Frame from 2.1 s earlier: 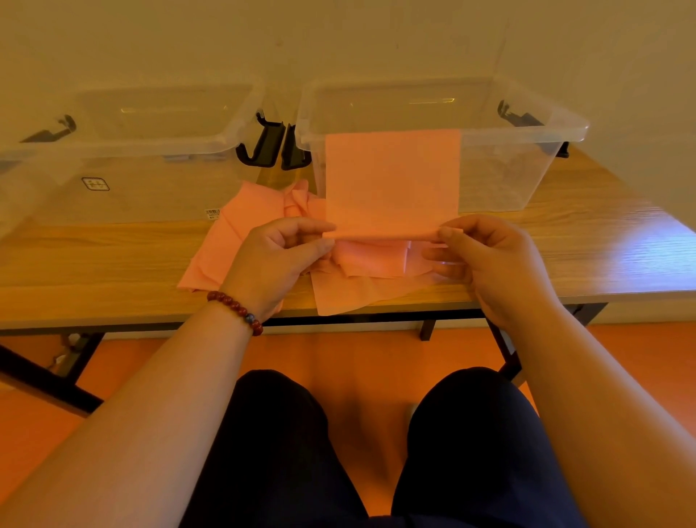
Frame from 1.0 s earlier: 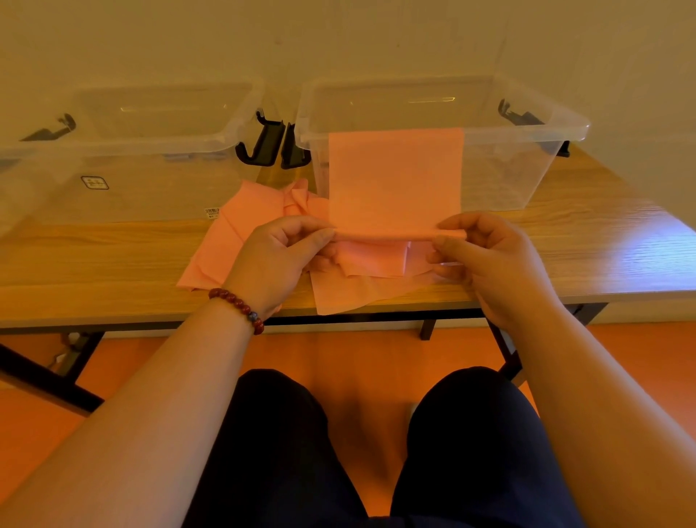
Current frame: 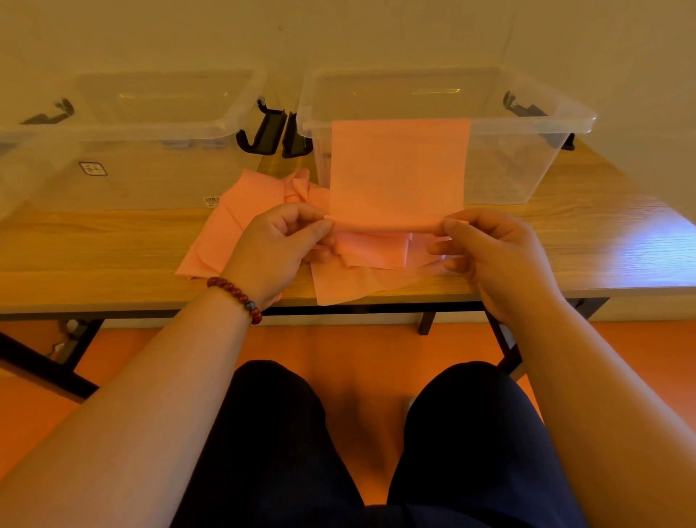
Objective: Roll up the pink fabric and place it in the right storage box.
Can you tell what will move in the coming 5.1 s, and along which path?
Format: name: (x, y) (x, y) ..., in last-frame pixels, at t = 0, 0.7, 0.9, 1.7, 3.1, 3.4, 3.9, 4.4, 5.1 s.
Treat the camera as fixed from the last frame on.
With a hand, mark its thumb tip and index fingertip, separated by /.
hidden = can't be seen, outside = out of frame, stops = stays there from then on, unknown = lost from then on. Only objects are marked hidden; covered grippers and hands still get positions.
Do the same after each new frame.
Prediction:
right hand: (444, 219)/(438, 220) (448, 218)/(444, 219) (449, 220)/(443, 219) (447, 220)/(440, 219) (441, 224)/(435, 222) (440, 221)/(436, 224) (437, 229)/(435, 221) (434, 235)/(437, 208) (436, 228)/(438, 215)

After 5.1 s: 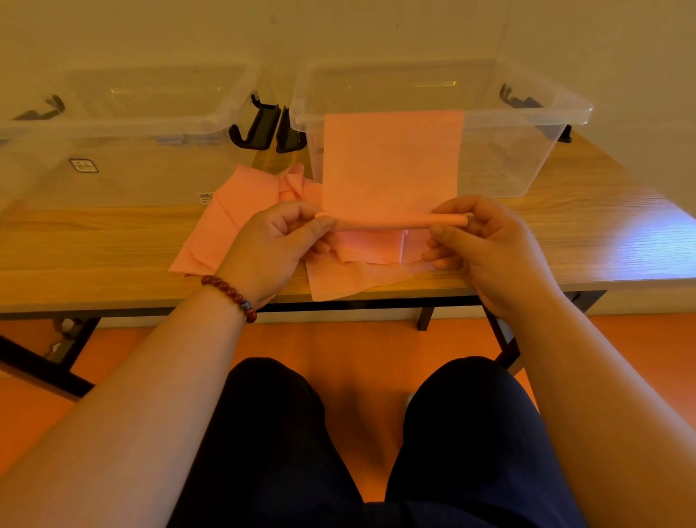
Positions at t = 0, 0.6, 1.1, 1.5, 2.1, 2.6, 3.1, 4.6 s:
left hand: (328, 216)/(336, 220) (330, 220)/(336, 211) (331, 224)/(339, 211) (334, 224)/(339, 206) (336, 222)/(344, 209) (334, 217)/(344, 215) (331, 218)/(343, 216) (335, 222)/(341, 204)

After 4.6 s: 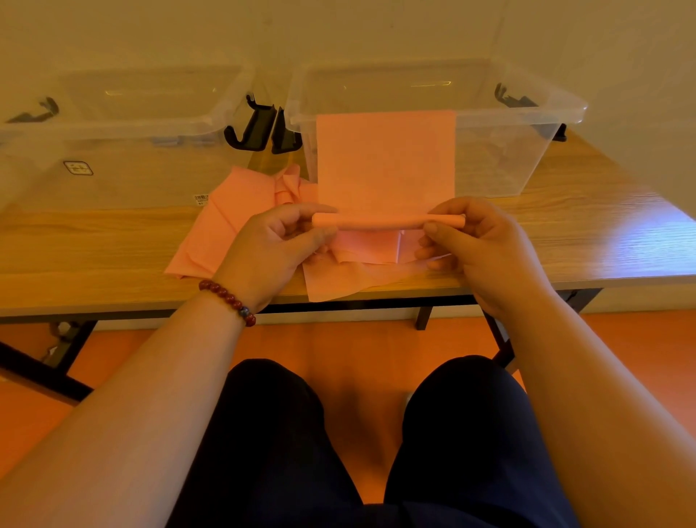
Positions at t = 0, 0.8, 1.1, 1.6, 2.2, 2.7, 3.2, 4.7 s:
left hand: (331, 222)/(336, 205) (334, 226)/(345, 216) (339, 232)/(350, 219) (340, 212)/(349, 201) (334, 216)/(341, 204) (338, 218)/(342, 212) (342, 219)/(345, 209) (340, 216)/(335, 206)
right hand: (425, 222)/(426, 214) (434, 210)/(425, 219) (434, 211)/(427, 217) (430, 208)/(424, 211) (424, 210)/(422, 210) (426, 212)/(424, 205) (420, 219)/(421, 208) (423, 217)/(427, 194)

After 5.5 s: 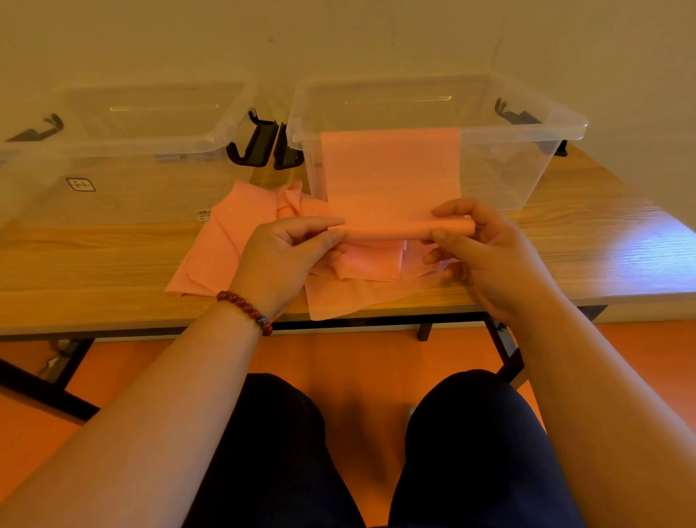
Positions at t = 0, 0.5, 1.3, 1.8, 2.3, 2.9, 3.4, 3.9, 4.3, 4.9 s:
left hand: (340, 230)/(345, 216) (343, 236)/(346, 221) (345, 233)/(347, 221) (347, 232)/(351, 226) (347, 232)/(349, 221) (346, 237)/(348, 221) (348, 240)/(349, 217) (352, 236)/(358, 229) stops
right hand: (433, 229)/(431, 213) (435, 221)/(430, 224) (430, 230)/(429, 218) (430, 227)/(428, 222) (427, 231)/(426, 223) (428, 223)/(424, 226) (427, 225)/(425, 226) (418, 239)/(423, 217) (424, 234)/(429, 223) (422, 233)/(426, 212)

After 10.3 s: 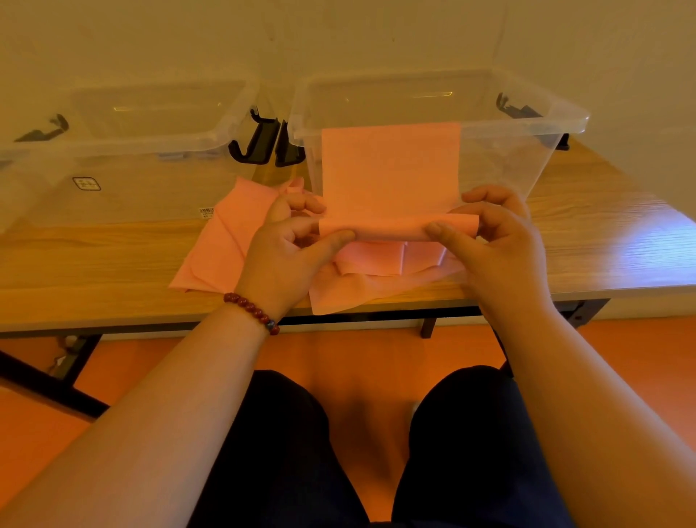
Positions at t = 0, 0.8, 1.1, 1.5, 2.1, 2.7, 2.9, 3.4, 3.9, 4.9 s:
left hand: (345, 230)/(341, 231) (349, 234)/(343, 200) (348, 234)/(351, 211) (351, 235)/(348, 206) (352, 240)/(349, 208) (347, 237)/(348, 211) (346, 229)/(348, 210) (350, 234)/(352, 211) (350, 233)/(350, 214) (354, 240)/(352, 210)
right hand: (430, 222)/(442, 224) (437, 211)/(436, 209) (441, 205)/(440, 205) (430, 219)/(431, 206) (432, 224)/(430, 211) (433, 222)/(432, 209) (429, 237)/(431, 207) (429, 236)/(432, 208) (427, 237)/(429, 213) (424, 233)/(425, 218)

